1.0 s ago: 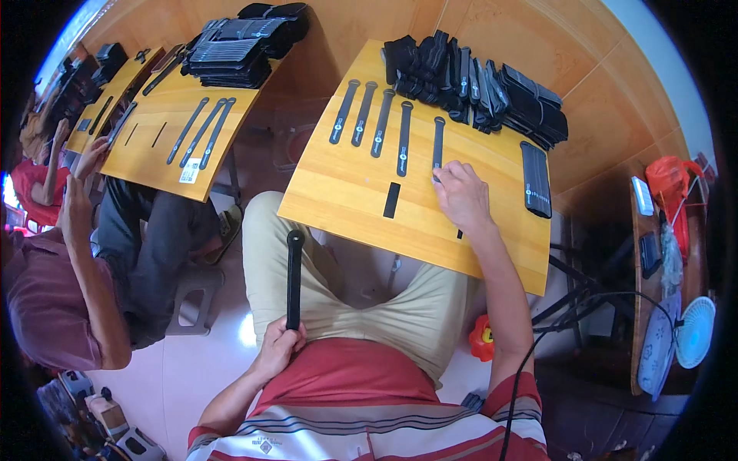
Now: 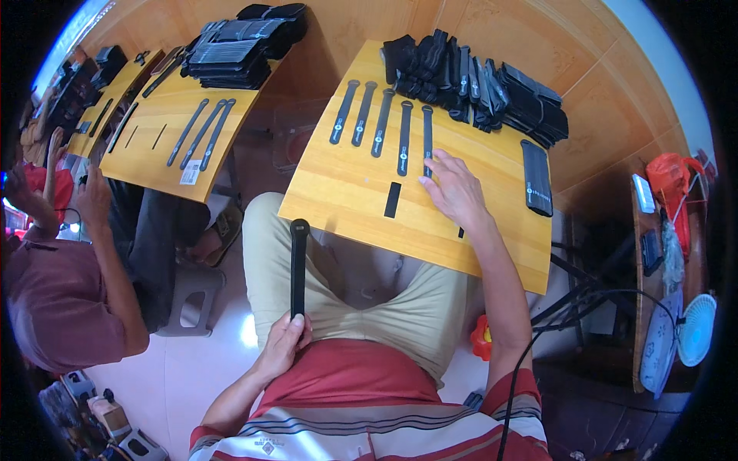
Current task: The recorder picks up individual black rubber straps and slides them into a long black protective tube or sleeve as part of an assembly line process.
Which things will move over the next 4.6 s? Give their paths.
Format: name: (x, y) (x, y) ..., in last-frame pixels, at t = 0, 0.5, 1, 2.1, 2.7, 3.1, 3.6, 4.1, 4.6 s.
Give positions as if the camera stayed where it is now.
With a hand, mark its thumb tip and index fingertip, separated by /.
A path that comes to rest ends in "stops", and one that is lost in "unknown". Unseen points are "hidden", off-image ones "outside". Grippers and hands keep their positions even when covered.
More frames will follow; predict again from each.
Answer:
small bundle of black straps: (297, 271) (283, 272) (290, 280) (332, 274) (332, 271) (333, 271) (337, 271) stops
left hand: (301, 319)/(310, 329) (324, 310)/(334, 296) (338, 316)/(343, 297) (344, 326)/(342, 312) (346, 328)/(345, 314) (349, 331)/(346, 321) stops
right hand: (427, 179)/(432, 163) (336, 320)/(333, 300) (350, 314)/(346, 302) (356, 329)/(358, 326) (356, 334)/(363, 332) (358, 333)/(360, 331) (355, 341)/(353, 332) (359, 340)/(356, 336) (358, 339)/(361, 336)

